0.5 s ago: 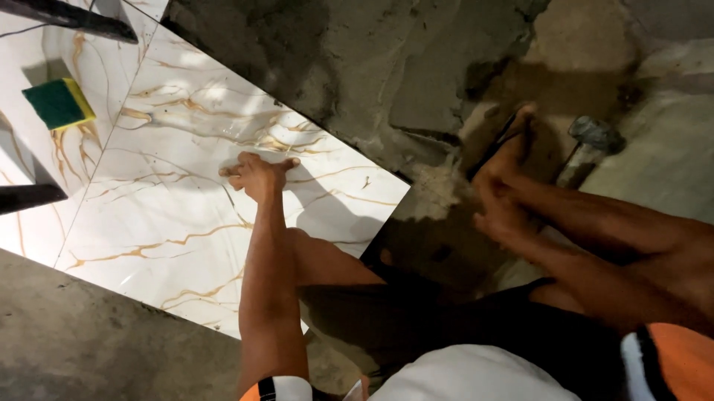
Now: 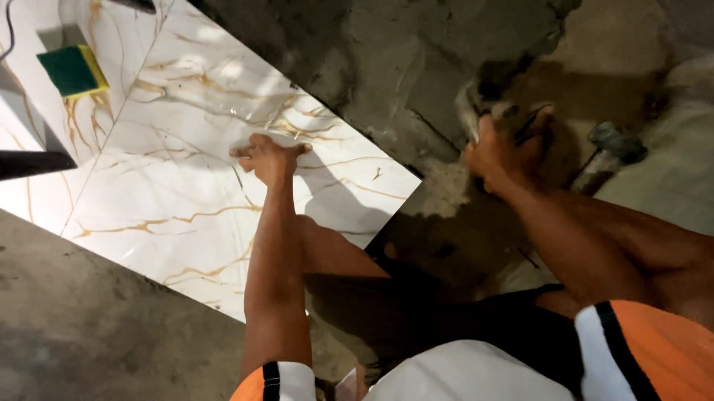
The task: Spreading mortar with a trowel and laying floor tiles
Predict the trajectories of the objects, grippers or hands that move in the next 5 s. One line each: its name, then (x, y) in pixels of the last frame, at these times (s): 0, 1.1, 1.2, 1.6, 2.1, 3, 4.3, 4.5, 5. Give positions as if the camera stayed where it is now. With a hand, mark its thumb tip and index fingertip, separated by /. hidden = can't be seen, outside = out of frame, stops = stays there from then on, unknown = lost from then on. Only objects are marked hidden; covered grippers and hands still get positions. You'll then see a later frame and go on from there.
steel trowel with wooden handle: (462, 107) (453, 145) (444, 154) (469, 148) (431, 157) (329, 2) outside outside (629, 3)
right hand: (470, 148)/(480, 141) (479, 193)/(487, 184) (474, 192)/(479, 193) (489, 179)/(499, 167) (467, 189)/(472, 177) (348, 34)/(367, 35) outside outside (628, 54)/(641, 24)

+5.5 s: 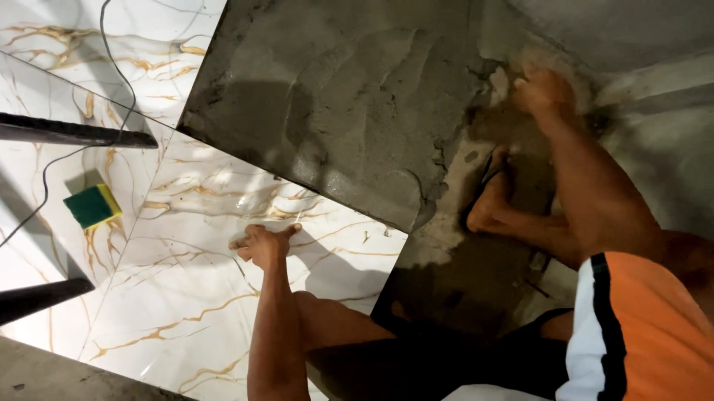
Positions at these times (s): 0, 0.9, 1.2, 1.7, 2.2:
steel trowel with wooden handle: (508, 53) (415, 112) (409, 146) (487, 88) (428, 213)
right hand: (517, 87)/(525, 81) (444, 155)/(443, 142) (453, 195)/(446, 167) (506, 136)/(509, 120) (459, 251)/(461, 229)

